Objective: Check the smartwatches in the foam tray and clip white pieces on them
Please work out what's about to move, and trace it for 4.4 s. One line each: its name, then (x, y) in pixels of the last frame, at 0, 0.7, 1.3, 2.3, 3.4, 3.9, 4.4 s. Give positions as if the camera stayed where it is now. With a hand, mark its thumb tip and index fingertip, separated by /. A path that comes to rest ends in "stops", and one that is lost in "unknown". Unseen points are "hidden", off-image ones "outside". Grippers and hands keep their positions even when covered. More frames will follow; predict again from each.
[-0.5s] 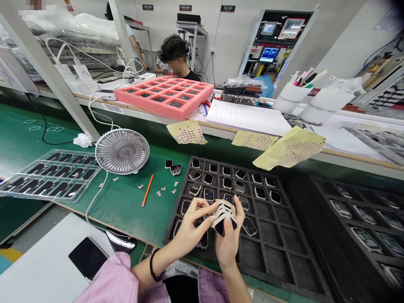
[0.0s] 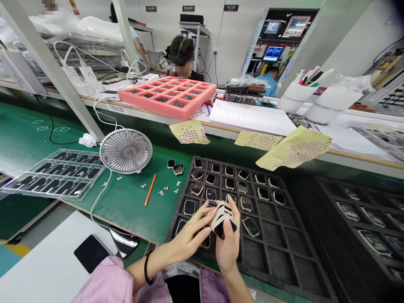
stack of smartwatches: (223, 220) (217, 215) (212, 225) (204, 235) (214, 231) (212, 239) (207, 244)
left hand: (210, 231)/(218, 211) (166, 192)/(166, 193) (208, 228)/(207, 234) (188, 200)/(186, 195) (203, 221)/(213, 221) (208, 234)/(215, 233) (212, 237)/(206, 233)
right hand: (225, 218)/(229, 200) (224, 208)/(220, 195) (212, 208)/(202, 213) (208, 220)/(193, 213) (214, 213)/(204, 217) (211, 216)/(200, 228) (207, 221)/(194, 237)

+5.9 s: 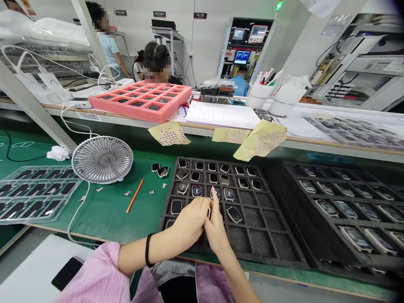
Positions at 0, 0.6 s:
left hand: (200, 218)/(215, 208) (213, 235)/(217, 210)
right hand: (199, 209)/(213, 188) (207, 220)/(202, 209)

